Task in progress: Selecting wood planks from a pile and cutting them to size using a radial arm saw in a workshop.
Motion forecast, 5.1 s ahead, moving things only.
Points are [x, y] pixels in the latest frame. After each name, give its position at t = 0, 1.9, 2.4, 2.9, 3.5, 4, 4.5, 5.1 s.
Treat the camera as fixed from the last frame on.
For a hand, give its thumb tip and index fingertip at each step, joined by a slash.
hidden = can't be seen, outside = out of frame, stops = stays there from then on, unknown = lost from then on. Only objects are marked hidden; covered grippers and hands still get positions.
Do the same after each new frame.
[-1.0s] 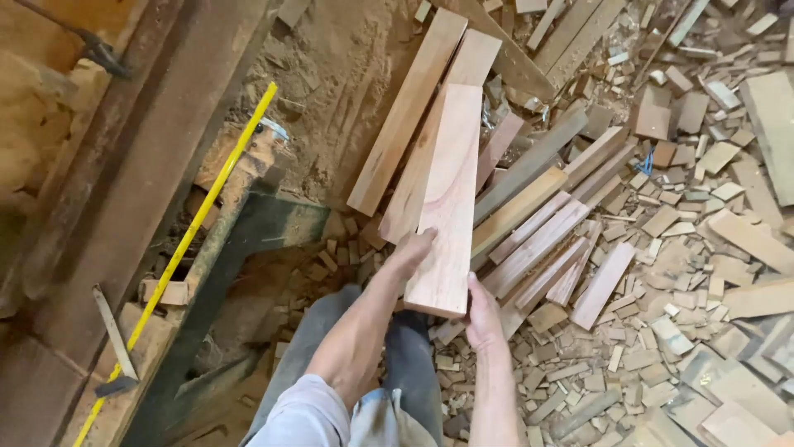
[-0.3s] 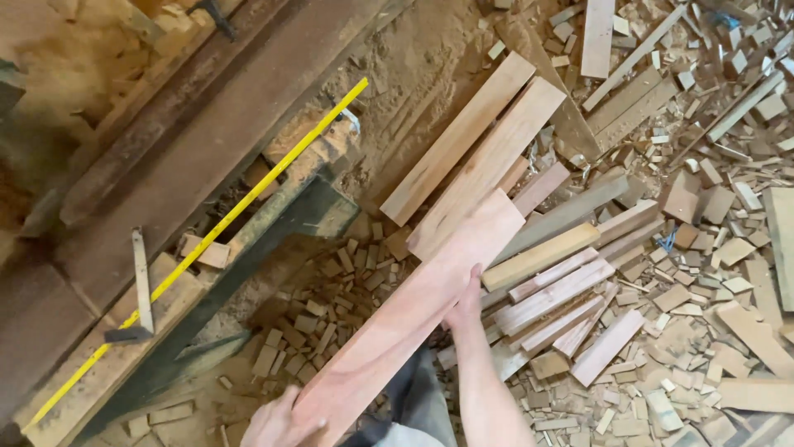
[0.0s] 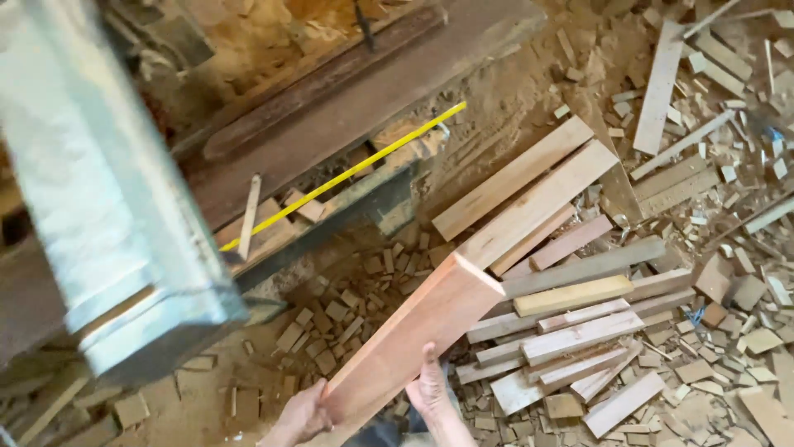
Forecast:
pinkish wooden plank: [403, 348] [155, 368] [138, 308] [53, 283] [42, 288] [54, 288] [46, 266] [59, 249]
left hand: [331, 424]/[330, 394] [169, 386]/[179, 375] [122, 315]/[130, 317] [24, 268]/[11, 268] [22, 277]/[23, 261] outside [85, 273]/[58, 240] [102, 262]/[67, 218]

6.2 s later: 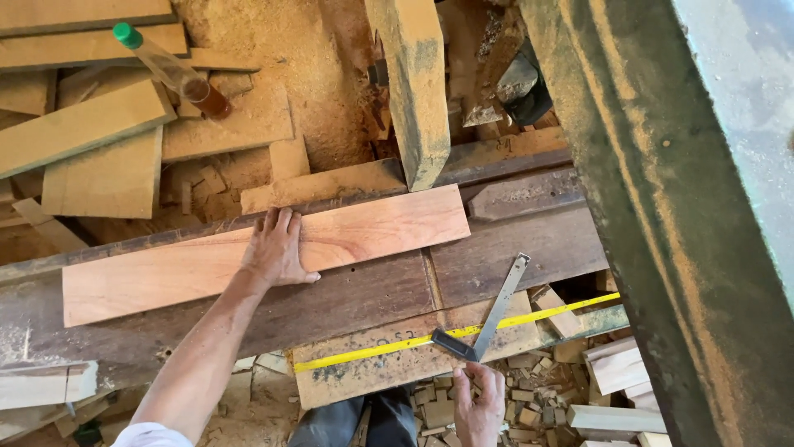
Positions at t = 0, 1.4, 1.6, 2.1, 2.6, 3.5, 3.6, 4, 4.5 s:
pinkish wooden plank: [270, 255] [328, 238] [318, 236] [267, 251] [257, 254] [246, 254] stops
radial arm saw head with blade guard and black handle: [413, 81] [413, 81] [413, 81] [413, 81] [400, 47] [396, 119] [393, 124] [398, 135] [417, 152]
left hand: [319, 282]/[296, 213] [313, 187]/[304, 165] [362, 224]/[359, 185] [358, 273]/[330, 206] [361, 272]/[336, 200] stops
right hand: [458, 372]/[467, 365] [459, 362]/[468, 364] [449, 357]/[459, 351] [536, 135]/[581, 127] [535, 72]/[540, 82] [563, 149]/[568, 153] [559, 154]/[567, 150] [566, 167]/[573, 165] [586, 192]/[586, 204]

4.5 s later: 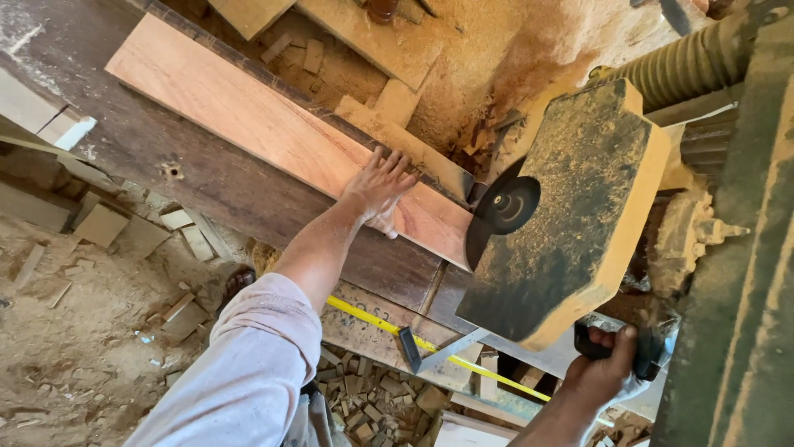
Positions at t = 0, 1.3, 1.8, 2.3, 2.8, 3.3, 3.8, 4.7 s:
pinkish wooden plank: [308, 149] [340, 169] [345, 171] [348, 170] [344, 169] [343, 174] [328, 166] [314, 156]
radial arm saw head with blade guard and black handle: [567, 217] [587, 198] [590, 185] [576, 181] [580, 185] [590, 190] [591, 187] [566, 238]
left hand: [394, 243]/[419, 174] [400, 216]/[430, 184] [387, 237]/[414, 175] stops
right hand: [628, 329]/[620, 335] [630, 291]/[617, 296] [660, 240]/[639, 224] [647, 233]/[634, 216] [646, 234]/[637, 221] [652, 236]/[619, 254] [633, 280]/[643, 295] [609, 344]/[618, 350]

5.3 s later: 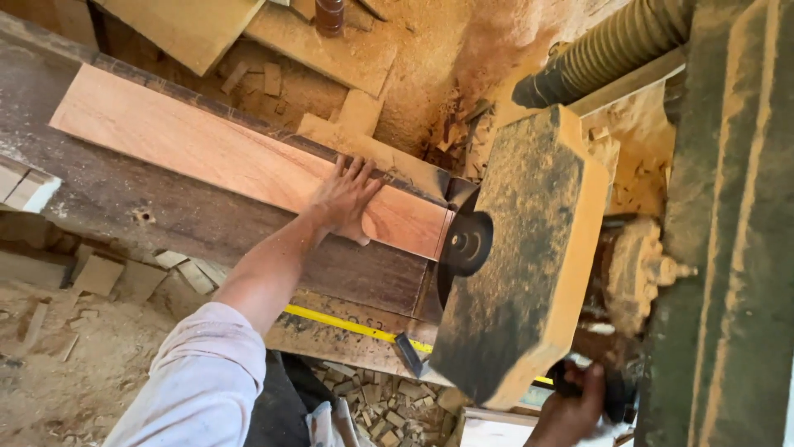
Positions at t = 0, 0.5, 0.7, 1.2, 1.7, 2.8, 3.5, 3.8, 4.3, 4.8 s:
pinkish wooden plank: [275, 171] [283, 171] [274, 205] [291, 195] [303, 178] [316, 185] [301, 181] [291, 178] [288, 173] [283, 171]
radial arm saw head with blade guard and black handle: [521, 255] [554, 146] [554, 130] [548, 130] [543, 138] [541, 141] [546, 160] [537, 170] [533, 194] [518, 243]
left hand: [368, 246]/[384, 179] [372, 241]/[387, 189] [360, 272]/[382, 226] [360, 238]/[361, 201] [354, 234]/[361, 163] [379, 250]/[398, 180] [381, 251]/[399, 187] [381, 221]/[398, 192] [374, 247]/[390, 186] [379, 246]/[394, 183]
right hand: [598, 370]/[587, 372] [644, 225]/[627, 241] [634, 198]/[629, 216] [626, 185]/[605, 208] [626, 189]/[613, 191] [629, 188]/[608, 187] [636, 248]/[617, 258] [628, 258]/[616, 272] [617, 284]/[605, 299] [593, 354]/[590, 356]

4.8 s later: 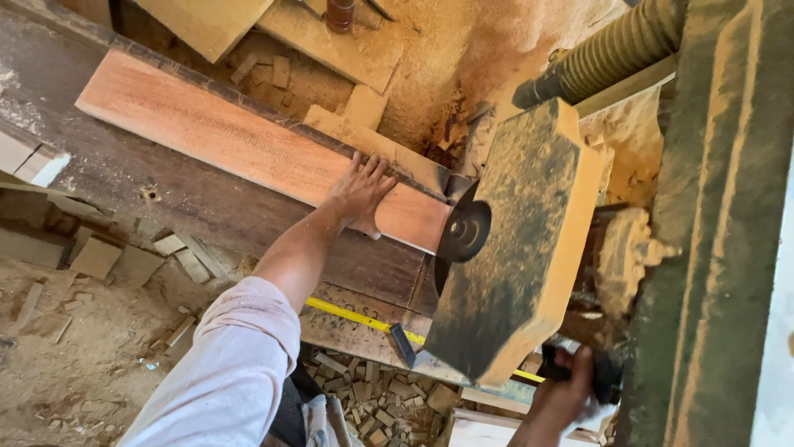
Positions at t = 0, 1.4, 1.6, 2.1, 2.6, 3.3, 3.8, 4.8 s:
pinkish wooden plank: [288, 161] [314, 175] [316, 174] [313, 177] [314, 176] [316, 176] [319, 176] [302, 170]
radial arm saw head with blade guard and black handle: [515, 242] [517, 149] [517, 151] [529, 154] [522, 153] [522, 150] [539, 156] [533, 184]
right hand: [585, 352]/[581, 354] [616, 211]/[601, 196] [611, 208]/[601, 198] [614, 208]/[587, 230] [615, 210]/[601, 199] [611, 212]/[600, 199] [621, 220]/[602, 227] [597, 279]/[613, 287]

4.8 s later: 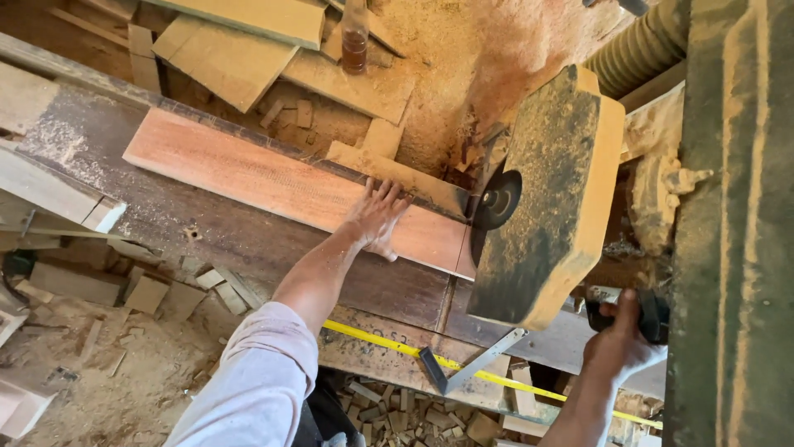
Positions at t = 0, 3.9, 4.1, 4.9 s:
pinkish wooden plank: [323, 201] [303, 299] [292, 263] [322, 198]
radial arm saw head with blade guard and black handle: [548, 199] [562, 132] stops
left hand: [396, 264]/[412, 197] [367, 324]/[346, 306] [340, 319]/[353, 271] [366, 248]/[378, 185]

